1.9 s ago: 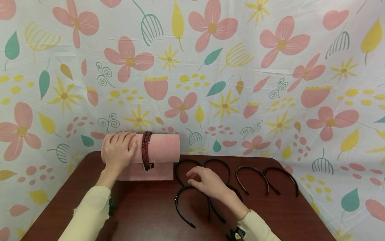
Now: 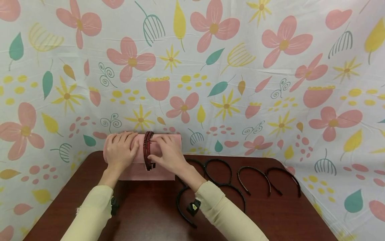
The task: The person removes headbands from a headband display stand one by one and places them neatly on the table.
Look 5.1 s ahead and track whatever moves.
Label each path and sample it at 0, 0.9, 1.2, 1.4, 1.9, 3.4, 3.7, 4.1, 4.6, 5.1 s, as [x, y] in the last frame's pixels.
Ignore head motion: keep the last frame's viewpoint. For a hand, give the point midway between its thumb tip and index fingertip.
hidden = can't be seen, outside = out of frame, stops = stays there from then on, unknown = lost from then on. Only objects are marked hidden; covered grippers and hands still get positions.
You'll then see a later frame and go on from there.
dark red toothed headband: [149, 148] [149, 149] [150, 149] [151, 149] [152, 148] [181, 147] [186, 147] [196, 149] [206, 155] [216, 162]
right hand: [156, 148] [152, 145] [153, 147] [154, 148] [156, 148] [183, 147] [187, 148] [197, 150] [207, 155] [218, 160]

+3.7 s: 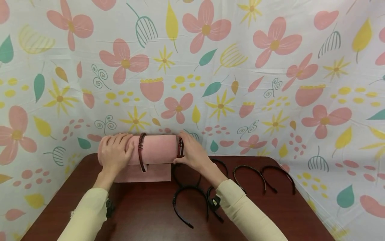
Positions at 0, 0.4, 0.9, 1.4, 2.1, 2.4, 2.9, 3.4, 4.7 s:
dark red toothed headband: [181, 147] [191, 149] [201, 155] [211, 161] [223, 171] [230, 175] [237, 180] [245, 189] [252, 202]
right hand: [182, 148] [193, 150] [202, 155] [213, 160] [224, 170] [231, 174] [238, 176] [244, 182] [248, 201]

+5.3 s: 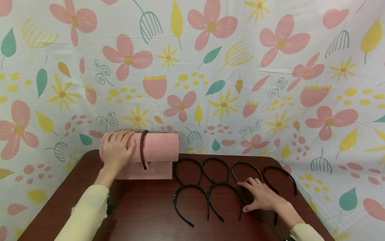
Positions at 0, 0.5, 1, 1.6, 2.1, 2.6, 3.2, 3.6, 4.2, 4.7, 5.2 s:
right hand: [246, 196] [246, 197] [246, 194] [241, 188] [231, 184] [223, 179] [212, 174] [204, 169] [190, 159] [178, 151] [163, 146]

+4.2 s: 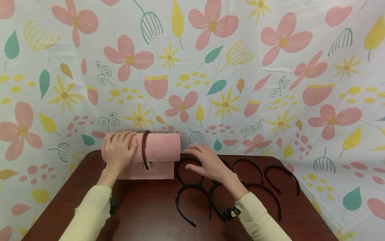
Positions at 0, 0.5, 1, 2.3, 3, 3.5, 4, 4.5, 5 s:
brown toothed headband: [144, 149] [144, 149] [144, 149] [144, 149] [150, 148] [158, 148] [166, 147] [177, 147] [187, 148]
right hand: [191, 159] [179, 151] [164, 146] [150, 146] [155, 148] [163, 147] [170, 147] [180, 147] [191, 148]

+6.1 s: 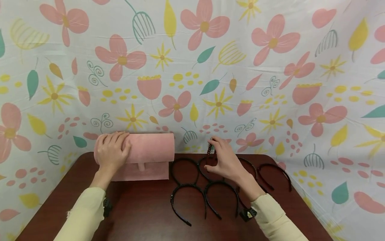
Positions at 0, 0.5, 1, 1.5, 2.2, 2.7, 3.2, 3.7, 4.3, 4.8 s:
brown toothed headband: [210, 153] [220, 156] [232, 160] [245, 167] [262, 176] [272, 185] [279, 195] [287, 204] [284, 202] [284, 200]
right hand: [213, 154] [223, 156] [236, 161] [249, 166] [266, 173] [273, 182] [277, 187] [282, 195] [278, 192] [278, 189]

